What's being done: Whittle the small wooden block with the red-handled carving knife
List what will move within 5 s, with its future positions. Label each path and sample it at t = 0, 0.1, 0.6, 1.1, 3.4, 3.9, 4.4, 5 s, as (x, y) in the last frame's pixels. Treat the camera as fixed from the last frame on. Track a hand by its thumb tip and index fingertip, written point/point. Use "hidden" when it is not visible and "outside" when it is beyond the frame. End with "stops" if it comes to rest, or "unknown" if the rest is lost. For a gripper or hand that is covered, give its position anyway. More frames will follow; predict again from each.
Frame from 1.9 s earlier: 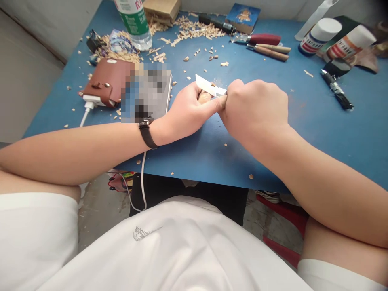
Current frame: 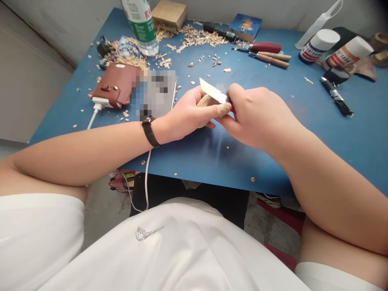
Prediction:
small wooden block: (207, 101) (206, 103) (213, 106) (209, 102) (209, 98) (212, 104) (211, 103) (216, 103)
red-handled carving knife: (228, 100) (224, 102) (227, 108) (239, 96) (243, 86) (239, 92) (237, 98) (227, 113)
left hand: (248, 102)/(217, 103) (248, 107)/(217, 105) (252, 115)/(212, 112) (251, 103)/(211, 105) (242, 102)/(207, 104) (242, 106)/(214, 107) (234, 112)/(224, 92) (242, 122)/(222, 112)
right hand: (221, 113)/(223, 108) (219, 116)/(222, 111) (228, 118)/(231, 121) (237, 106)/(238, 114) (228, 98)/(240, 95) (231, 100)/(231, 106) (227, 103)/(229, 109) (222, 121)/(224, 120)

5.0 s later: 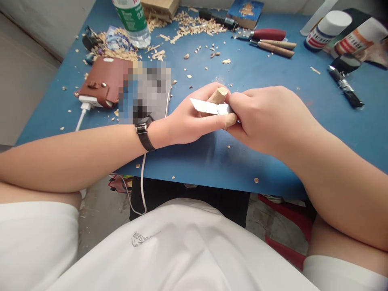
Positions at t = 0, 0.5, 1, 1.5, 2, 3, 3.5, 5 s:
small wooden block: (215, 99) (214, 96) (205, 90) (213, 95) (206, 95) (204, 94) (203, 95) (200, 87)
red-handled carving knife: (227, 109) (226, 102) (229, 85) (221, 101) (221, 92) (223, 90) (220, 89) (215, 86)
left hand: (245, 118)/(222, 108) (253, 111)/(215, 107) (239, 86)/(211, 101) (256, 107)/(220, 105) (258, 87)/(212, 114) (257, 86)/(211, 102) (254, 93)/(205, 105) (240, 90)/(211, 95)
right hand: (222, 117)/(225, 116) (238, 113)/(231, 113) (245, 98)/(233, 100) (226, 113)/(224, 111) (234, 106)/(225, 104) (202, 108)/(220, 106) (202, 109)/(215, 103) (218, 98)/(224, 102)

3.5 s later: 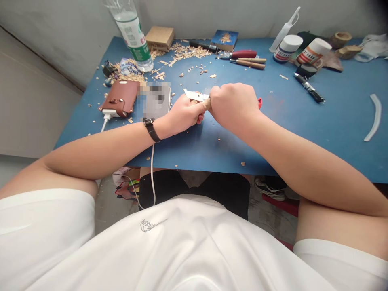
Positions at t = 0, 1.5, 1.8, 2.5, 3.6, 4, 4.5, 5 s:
red-handled carving knife: (207, 97) (204, 95) (205, 97) (209, 101) (210, 98) (210, 99) (210, 101) (218, 97)
left hand: (229, 97)/(197, 109) (219, 96)/(200, 102) (216, 94)/(196, 101) (219, 104)/(196, 108) (221, 100)/(199, 107) (225, 94)/(196, 107) (228, 98)/(196, 109) (226, 103)/(195, 108)
right hand: (194, 112)/(205, 107) (207, 103)/(213, 107) (204, 104)/(211, 102) (215, 109)/(215, 109) (226, 107)/(217, 114) (208, 108)/(214, 110) (212, 107)/(217, 112) (218, 105)/(223, 108)

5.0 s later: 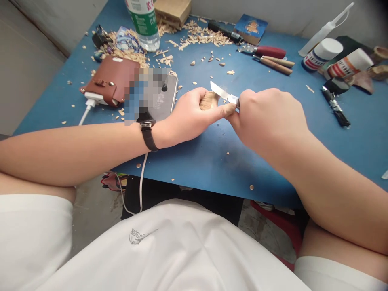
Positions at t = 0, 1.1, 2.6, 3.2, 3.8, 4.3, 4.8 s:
red-handled carving knife: (235, 100) (230, 107) (235, 104) (225, 110) (225, 109) (225, 112) (230, 112)
right hand: (233, 110)/(237, 114) (246, 115)/(239, 121) (228, 117)/(239, 115) (224, 121)/(226, 117) (232, 118)/(230, 121) (231, 120)/(233, 121) (235, 123)/(235, 129)

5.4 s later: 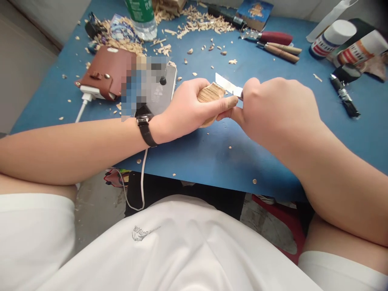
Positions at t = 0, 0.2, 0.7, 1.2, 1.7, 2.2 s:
red-handled carving knife: (239, 92) (229, 97) (225, 104) (227, 99) (229, 103) (237, 94)
left hand: (249, 107)/(212, 109) (252, 110)/(212, 103) (247, 120)/(206, 109) (239, 115)/(208, 109) (234, 119)/(209, 121) (256, 97)/(208, 102)
right hand: (191, 110)/(208, 103) (210, 114)/(220, 107) (225, 114)/(226, 109) (231, 109)/(230, 113) (225, 115)/(233, 115) (222, 105)/(239, 108)

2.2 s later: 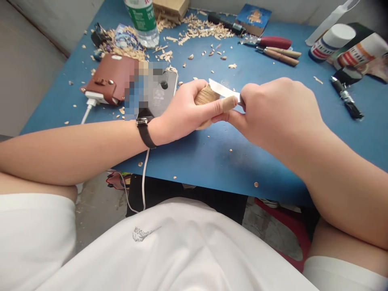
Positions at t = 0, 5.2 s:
left hand: (255, 100)/(209, 105) (267, 89)/(221, 107)
right hand: (223, 108)/(240, 111) (229, 107)/(232, 114)

